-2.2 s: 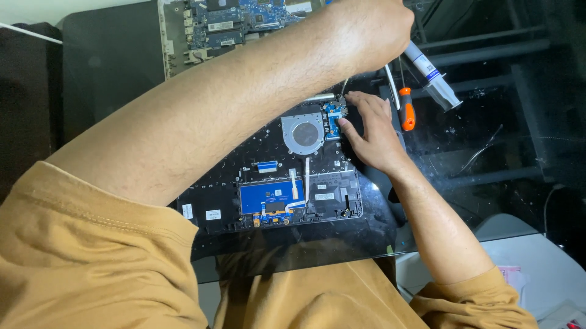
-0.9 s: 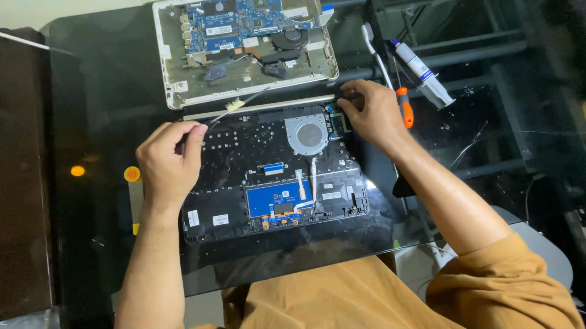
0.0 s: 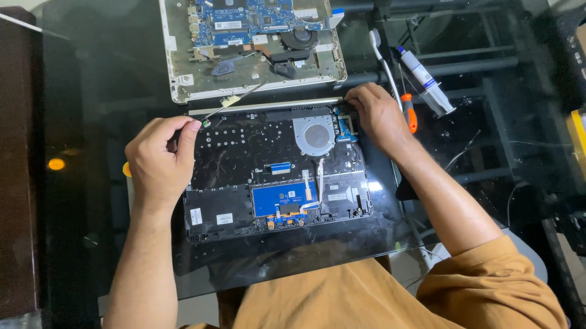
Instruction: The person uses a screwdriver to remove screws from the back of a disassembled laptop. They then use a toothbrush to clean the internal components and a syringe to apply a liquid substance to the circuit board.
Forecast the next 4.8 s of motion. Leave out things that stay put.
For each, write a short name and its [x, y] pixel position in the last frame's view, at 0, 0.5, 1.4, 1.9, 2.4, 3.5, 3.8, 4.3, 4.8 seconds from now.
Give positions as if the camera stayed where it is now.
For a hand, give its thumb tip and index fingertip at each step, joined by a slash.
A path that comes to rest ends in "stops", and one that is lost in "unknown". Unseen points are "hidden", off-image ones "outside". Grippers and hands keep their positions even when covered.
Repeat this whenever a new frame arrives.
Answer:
thin black-handled screwdriver with tape on its shaft: [207, 116] [207, 117] [204, 116] [196, 113] [172, 110] [172, 118] [128, 120] [122, 130] [132, 125]
left hand: [195, 121]/[192, 118] [195, 121]/[193, 117] [195, 121]/[191, 120] [186, 118]/[182, 117] [160, 120]/[165, 126] [161, 121]/[169, 128] [119, 127]/[120, 127] [113, 129]/[100, 125] [123, 120]/[108, 121]
right hand: [351, 99]/[347, 98] [350, 101]/[351, 97] [354, 69]/[351, 70] [335, 66]/[335, 64] [358, 113]/[358, 95] [260, 167]/[251, 136] [207, 163]/[196, 129] [208, 170]/[197, 131] [208, 169]/[197, 131]

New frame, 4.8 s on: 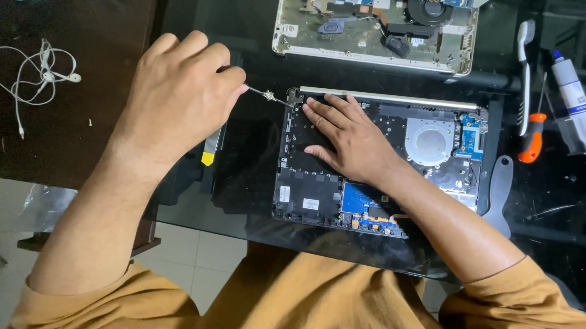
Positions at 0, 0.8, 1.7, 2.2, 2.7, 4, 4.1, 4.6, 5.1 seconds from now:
thin black-handled screwdriver with tape on its shaft: [250, 89] [260, 83] [261, 83] [280, 91] hidden [290, 92] stops
left hand: [242, 82]/[229, 80] [250, 74]/[241, 71] [251, 67]/[240, 72] [266, 59]/[265, 71] [284, 62]/[264, 66] [291, 44]/[290, 50] [295, 43]/[277, 53] [308, 34]/[293, 56] [317, 47]/[305, 65]

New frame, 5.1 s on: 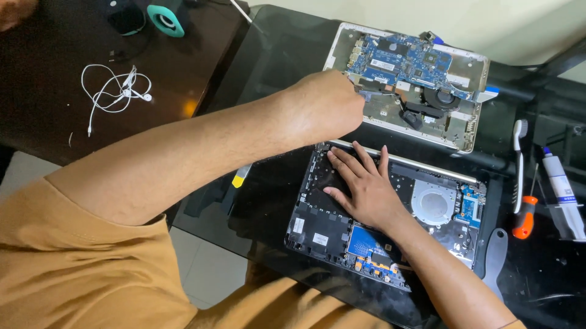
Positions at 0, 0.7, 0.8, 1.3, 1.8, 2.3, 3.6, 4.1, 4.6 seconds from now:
thin black-handled screwdriver with tape on its shaft: [320, 139] [322, 143] [321, 142] [321, 142] [322, 139] [321, 143] [287, 135] [271, 150] [292, 121]
left hand: [349, 110]/[337, 121] [321, 108]/[320, 119] [326, 104]/[320, 119] [322, 109]/[312, 116] [313, 114]/[315, 113] [311, 116]/[316, 118] [280, 138]/[273, 131] [266, 150]/[260, 147] [279, 112]/[285, 110]
right hand: [326, 190]/[329, 156] [327, 191]/[330, 154] [326, 190]/[330, 153] [327, 190]/[331, 153] [327, 190]/[330, 153] [328, 188]/[332, 154] [454, 130]/[458, 129] [453, 139]/[454, 136] [349, 195]/[349, 159]

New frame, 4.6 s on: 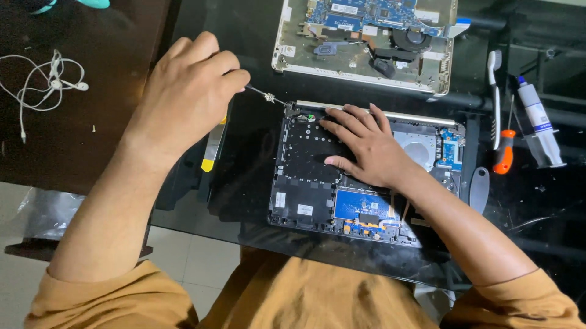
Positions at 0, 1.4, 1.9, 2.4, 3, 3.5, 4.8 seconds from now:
thin black-handled screwdriver with tape on its shaft: [250, 88] [263, 80] [292, 94] [288, 86] stops
left hand: [233, 79]/[240, 76] [242, 66]/[253, 67] [288, 64]/[274, 68] [273, 52]/[274, 57] [298, 56]/[291, 59] [279, 53]/[278, 56] [280, 57]/[270, 58]

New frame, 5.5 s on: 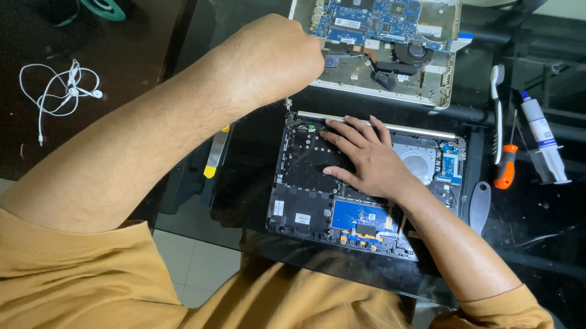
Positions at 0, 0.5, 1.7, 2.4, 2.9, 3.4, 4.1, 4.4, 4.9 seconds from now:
thin black-handled screwdriver with tape on its shaft: [287, 101] [284, 101] [288, 102] [267, 110] [264, 113] [235, 104] [249, 115] [255, 124] [255, 124]
left hand: [278, 71]/[286, 75] [280, 68]/[280, 77] [279, 73]/[274, 80] [259, 114]/[253, 114] [258, 116]/[253, 116] [227, 115]/[226, 112] [248, 131]/[243, 127] [299, 157]/[293, 147] [347, 238]/[348, 227]
right hand: [325, 170]/[322, 134] [324, 164]/[318, 126] [291, 114]/[294, 108] [438, 88]/[441, 88] [428, 92]/[431, 88] [416, 202]/[418, 169] [367, 244]/[370, 221] [366, 241]/[372, 219] [364, 241]/[374, 218]

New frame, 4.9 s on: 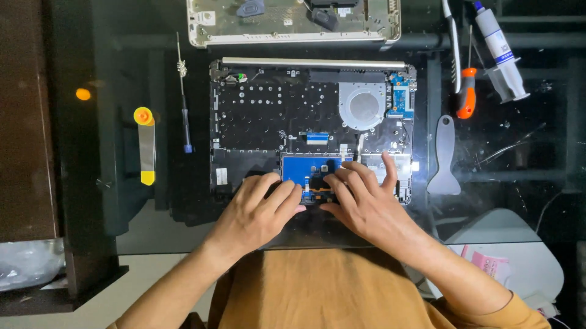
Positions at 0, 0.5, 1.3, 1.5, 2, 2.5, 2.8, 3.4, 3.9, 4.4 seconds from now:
black laptop chassis with blue touchpad board: [312, 134] [312, 134] [312, 134] [312, 134] [314, 138] [318, 136] [318, 135] [313, 125] [317, 123] [320, 138]
left hand: [302, 204]/[301, 192] [298, 208]/[296, 197] [295, 218]/[290, 212] [294, 223]/[289, 212] [307, 202]/[304, 194] [305, 202]/[312, 184] [309, 202]/[315, 182] [303, 198]/[322, 180] [307, 187]/[324, 169] [317, 200]/[312, 193]
right hand: [323, 203]/[328, 177] [321, 208]/[329, 181] [316, 213]/[324, 187] [317, 212]/[325, 188] [329, 233]/[326, 218] [324, 214]/[344, 202] [324, 211]/[342, 196] [351, 164]/[358, 156] [319, 227]/[328, 203] outside/[324, 282]

